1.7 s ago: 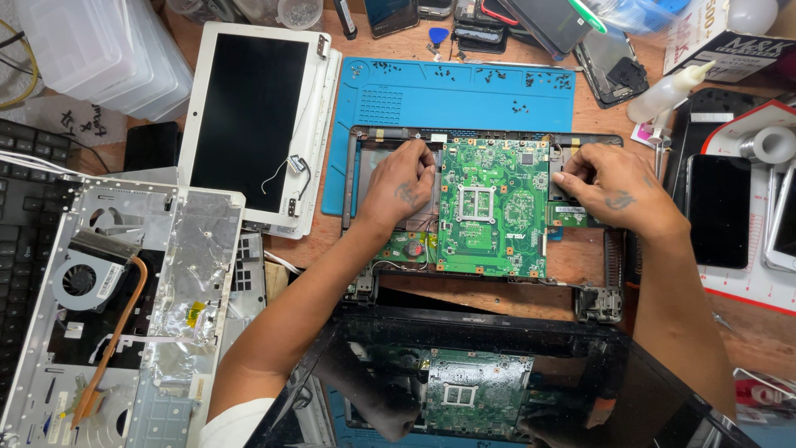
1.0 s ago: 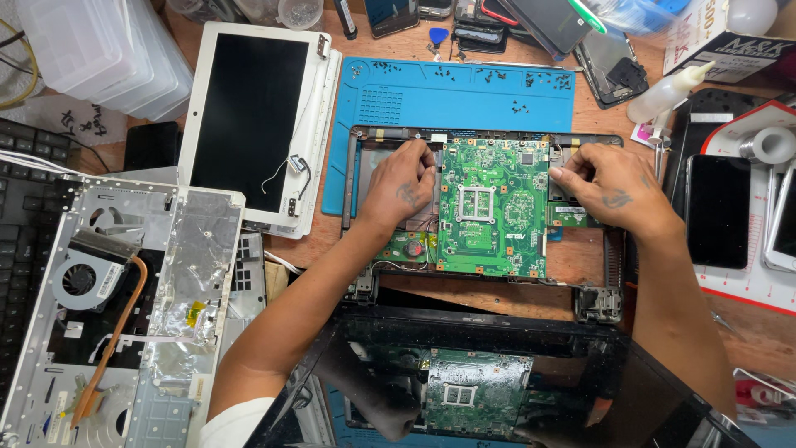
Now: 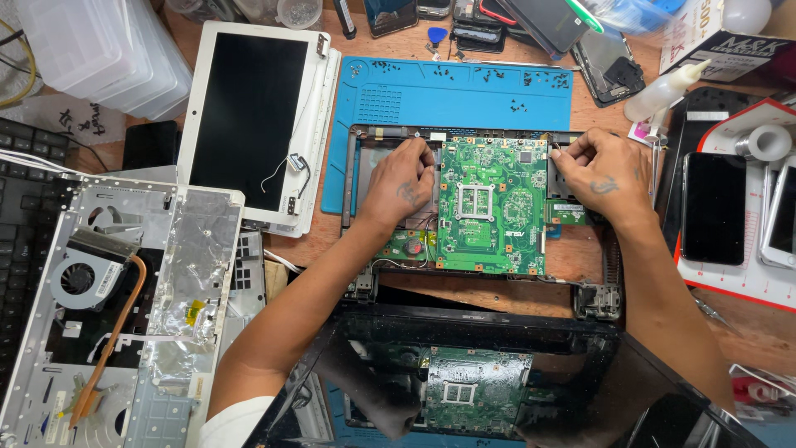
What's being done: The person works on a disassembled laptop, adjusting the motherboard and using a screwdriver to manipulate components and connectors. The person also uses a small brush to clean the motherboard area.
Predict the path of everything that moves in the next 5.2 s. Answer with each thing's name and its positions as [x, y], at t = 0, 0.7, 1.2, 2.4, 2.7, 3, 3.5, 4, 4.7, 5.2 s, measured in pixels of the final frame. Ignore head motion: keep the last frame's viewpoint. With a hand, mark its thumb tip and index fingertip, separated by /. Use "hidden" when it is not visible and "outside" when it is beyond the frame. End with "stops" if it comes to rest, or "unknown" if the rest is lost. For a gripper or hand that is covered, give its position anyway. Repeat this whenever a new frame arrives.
right hand: [555, 155]/[572, 158] [534, 168]/[572, 160] [552, 161]/[572, 161] [553, 158]/[570, 159] [553, 158]/[570, 157] [551, 159]/[571, 157] [551, 158]/[571, 158] [552, 157]/[572, 156] [555, 160]/[569, 156] [550, 166]/[557, 162]

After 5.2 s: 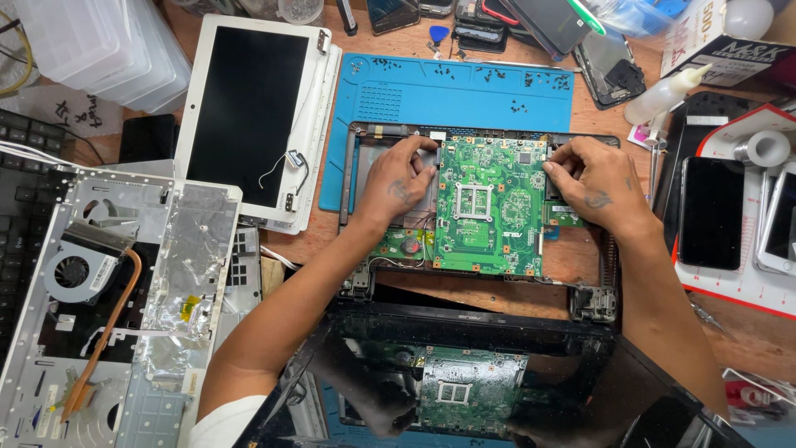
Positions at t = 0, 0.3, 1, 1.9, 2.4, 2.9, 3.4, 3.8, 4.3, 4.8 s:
left hand: [430, 172]/[433, 149] [434, 171]/[435, 148] [434, 170]/[430, 157] [423, 179]/[435, 157] [418, 176]/[432, 160] [423, 168]/[434, 153] [425, 163]/[434, 153] [425, 164]/[435, 154] [419, 160]/[429, 148] [413, 158]/[422, 144]

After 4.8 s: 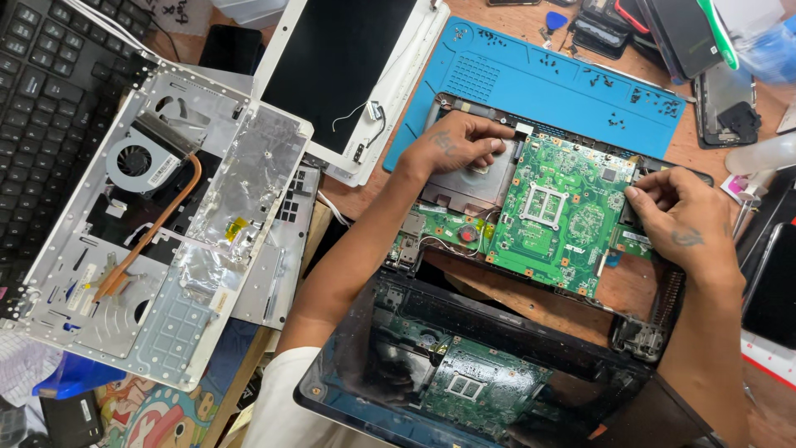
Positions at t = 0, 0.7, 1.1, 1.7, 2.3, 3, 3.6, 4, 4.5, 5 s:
right hand: [630, 193]/[646, 190] [636, 194]/[649, 189] [638, 193]/[649, 187] [640, 196]/[652, 190] [639, 195]/[652, 190] [640, 196]/[651, 190] [640, 198]/[652, 190] [638, 197]/[652, 191] [643, 192]/[649, 184] [633, 190]/[645, 168]

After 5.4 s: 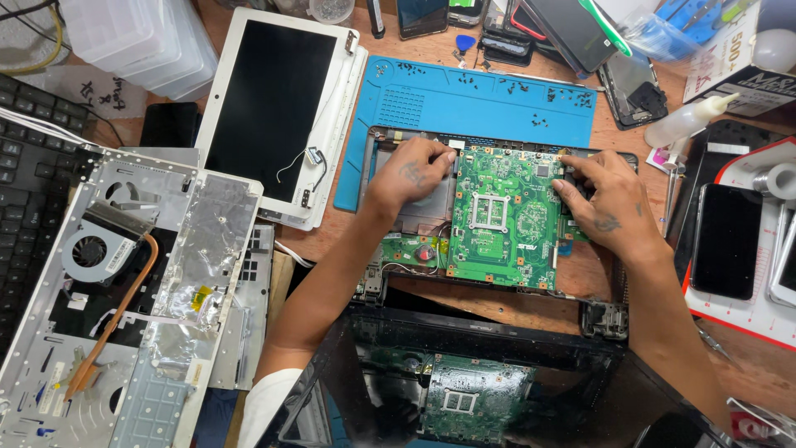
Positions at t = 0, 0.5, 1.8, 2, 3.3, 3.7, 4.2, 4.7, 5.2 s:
left hand: [451, 154]/[446, 164] [452, 157]/[458, 155] stops
right hand: [556, 185]/[562, 157] [557, 186]/[564, 156] [561, 182]/[571, 154] [562, 182]/[571, 154] [562, 183]/[571, 153] [562, 182]/[571, 153] [587, 171]/[587, 151] [498, 246]/[489, 216] [466, 248]/[451, 230]

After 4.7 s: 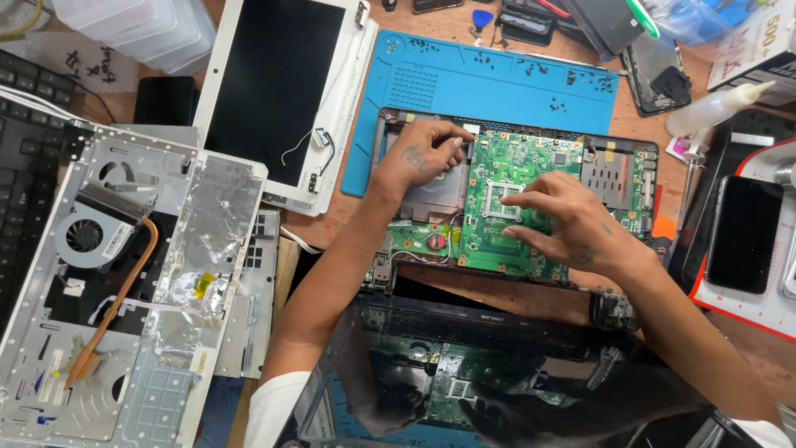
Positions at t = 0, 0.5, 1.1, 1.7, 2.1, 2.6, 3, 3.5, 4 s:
left hand: [458, 140]/[470, 138] [456, 138]/[469, 135] [455, 139]/[468, 133] [465, 138]/[478, 133] [470, 141]/[478, 126] [460, 125]/[468, 119] [453, 113]/[460, 107] stops
right hand: [511, 235]/[503, 204] [477, 236]/[463, 217] [501, 215]/[480, 205] [689, 233]/[692, 212] [757, 268]/[768, 257] [744, 348]/[768, 342] [739, 350]/[762, 345] [729, 289]/[742, 281] [665, 259]/[672, 246]

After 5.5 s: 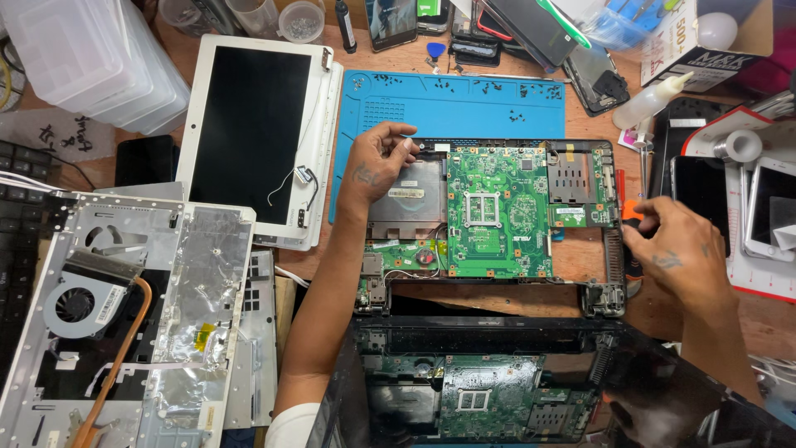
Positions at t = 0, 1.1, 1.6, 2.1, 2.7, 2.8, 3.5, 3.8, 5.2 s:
red-handled screwdriver: [621, 194] [661, 177] [718, 185] [719, 203] [725, 210] [723, 208] [727, 211] [722, 212] [690, 189]
right hand: [626, 229]/[640, 207] [655, 187]/[663, 170] [708, 188]/[754, 174] [678, 210]/[676, 209] [672, 218]/[679, 217] [670, 217]/[679, 216] [671, 223]/[681, 223] [670, 224]/[678, 224] [679, 216]/[664, 220]

